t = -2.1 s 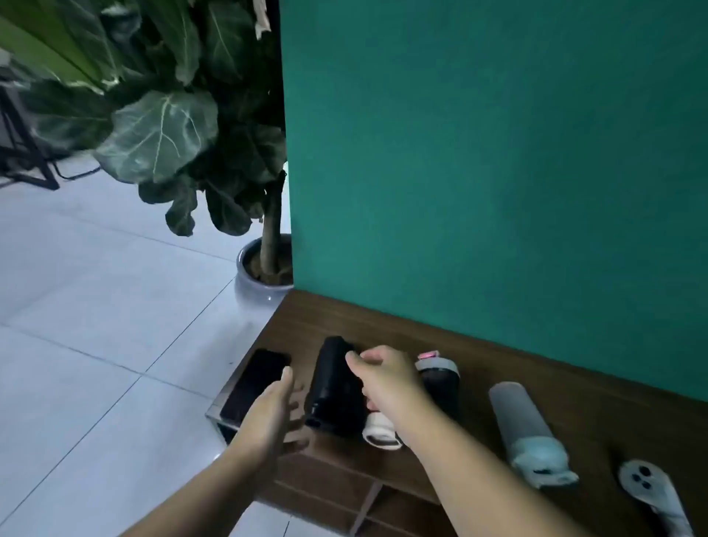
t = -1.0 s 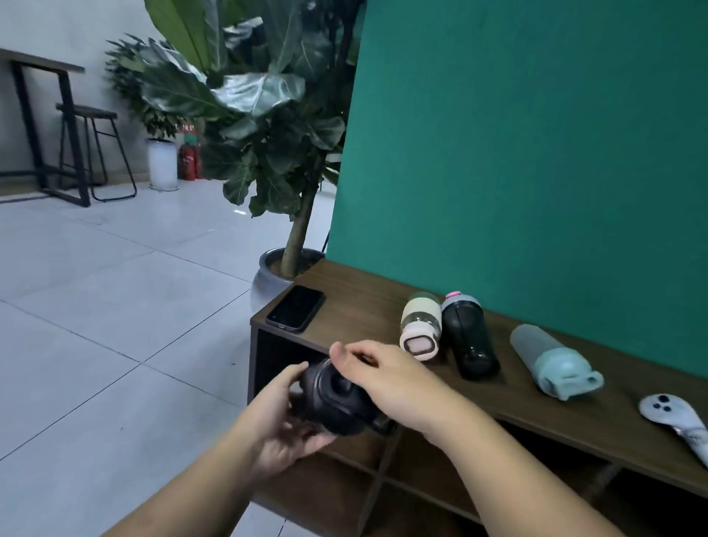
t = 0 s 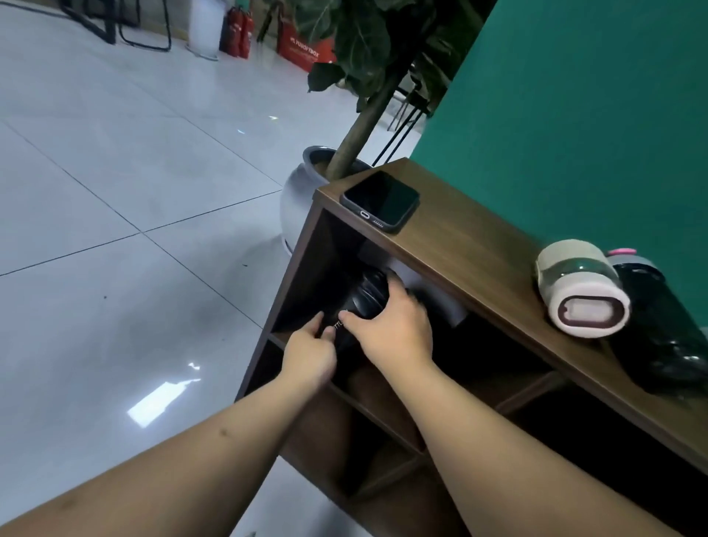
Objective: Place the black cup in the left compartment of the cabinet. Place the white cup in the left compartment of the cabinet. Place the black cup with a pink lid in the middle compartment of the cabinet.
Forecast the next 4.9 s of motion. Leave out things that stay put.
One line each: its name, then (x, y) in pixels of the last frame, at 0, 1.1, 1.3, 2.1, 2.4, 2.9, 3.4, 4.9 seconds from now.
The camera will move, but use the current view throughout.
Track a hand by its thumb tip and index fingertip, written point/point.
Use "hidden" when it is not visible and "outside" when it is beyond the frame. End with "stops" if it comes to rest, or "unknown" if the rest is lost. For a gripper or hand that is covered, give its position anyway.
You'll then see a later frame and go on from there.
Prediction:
black sport shaker bottle: (361, 301) (350, 312) stops
glass bottle with white sleeve and lid: (581, 288) (581, 288) (593, 270) (525, 345) (435, 396) (411, 364) (411, 349) (417, 351)
black shaker with pink and grey lid: (655, 321) (655, 321) (655, 321) (655, 321) (655, 321) (655, 321) (655, 321) (685, 300)
left hand: (328, 327)/(320, 313) (476, 312)/(498, 338) (549, 277)/(581, 315) (498, 293)/(470, 309) (408, 361)/(426, 385) (367, 347)/(396, 363) (377, 328)/(398, 343) (669, 379)/(706, 425)
right hand: (340, 311)/(384, 270) (550, 286)/(564, 262) (576, 278)/(640, 254) (558, 412)/(603, 328) (416, 424)/(478, 357) (403, 350)/(451, 336) (404, 325)/(444, 330) (639, 330)/outside

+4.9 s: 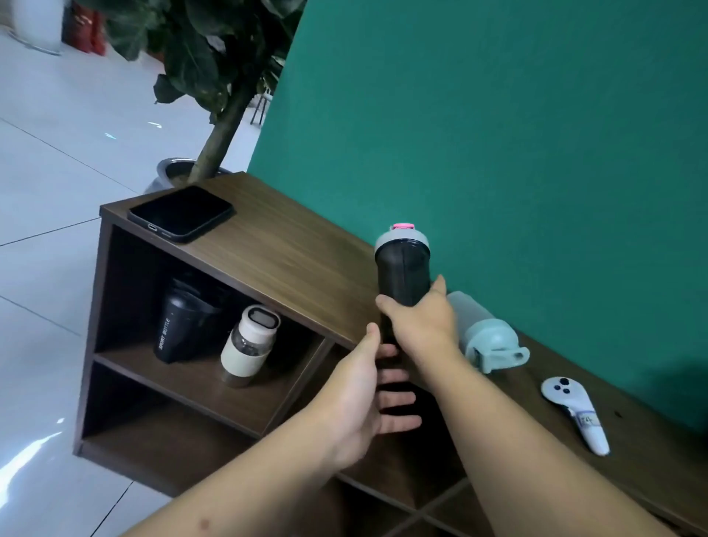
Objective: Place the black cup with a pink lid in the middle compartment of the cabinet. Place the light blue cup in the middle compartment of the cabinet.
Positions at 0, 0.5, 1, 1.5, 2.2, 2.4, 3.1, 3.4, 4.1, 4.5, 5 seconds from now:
black shaker with pink and grey lid: (403, 275) (411, 437) (361, 439) (353, 388) (363, 386) stops
light blue shaker bottle: (485, 332) (485, 332) (485, 332) (485, 332) (485, 332) (485, 332) (480, 322) (469, 399) (413, 463) (401, 425) (401, 412)
left hand: (376, 329)/(408, 356) (377, 430)/(396, 448) (325, 437)/(325, 455) (327, 392)/(337, 399) (338, 398)/(361, 413) (377, 427)/(388, 443) (418, 391)/(435, 413) (433, 378)/(437, 390) (373, 446)/(389, 457) (380, 417)/(396, 428) (380, 407)/(399, 416)
right hand: (377, 299)/(427, 282) (385, 455)/(493, 383) (342, 450)/(378, 409) (342, 386)/(373, 370) (346, 414)/(374, 379) (446, 400)/(462, 372) (465, 354)/(505, 316) (482, 485)/(524, 387) (392, 473)/(429, 435) (392, 414)/(431, 405) (391, 407)/(433, 389)

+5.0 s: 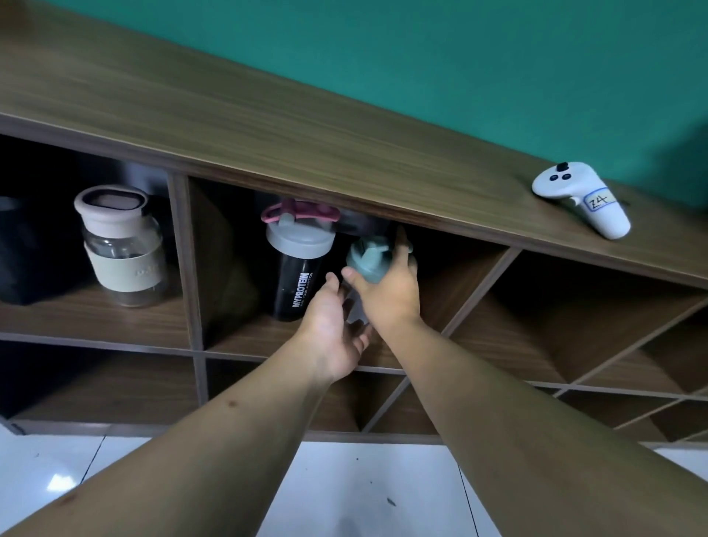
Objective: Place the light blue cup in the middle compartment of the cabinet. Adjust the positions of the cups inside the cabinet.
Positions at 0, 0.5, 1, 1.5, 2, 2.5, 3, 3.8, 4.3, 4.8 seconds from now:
black sport shaker bottle: (20, 249) (20, 249) (20, 249) (20, 249) (20, 249) (20, 249) (20, 249) (1, 230) (21, 236) outside
glass bottle with white sleeve and lid: (124, 247) (124, 247) (124, 247) (124, 247) (124, 247) (124, 247) (136, 241) (142, 245) stops
left hand: (331, 273)/(362, 278) (337, 272)/(365, 282) (307, 284)/(319, 304) (272, 263)/(303, 265) (261, 271)/(275, 273) (77, 290)/(110, 299) (81, 244)/(137, 248) outside outside/(8, 240) outside
right hand: (345, 269)/(396, 234) (352, 307)/(379, 277) (337, 325)/(348, 303) (270, 297)/(311, 261) (278, 322)/(285, 304) (126, 325)/(107, 329) (79, 293)/(148, 243) outside/(50, 250) outside/(58, 248) outside

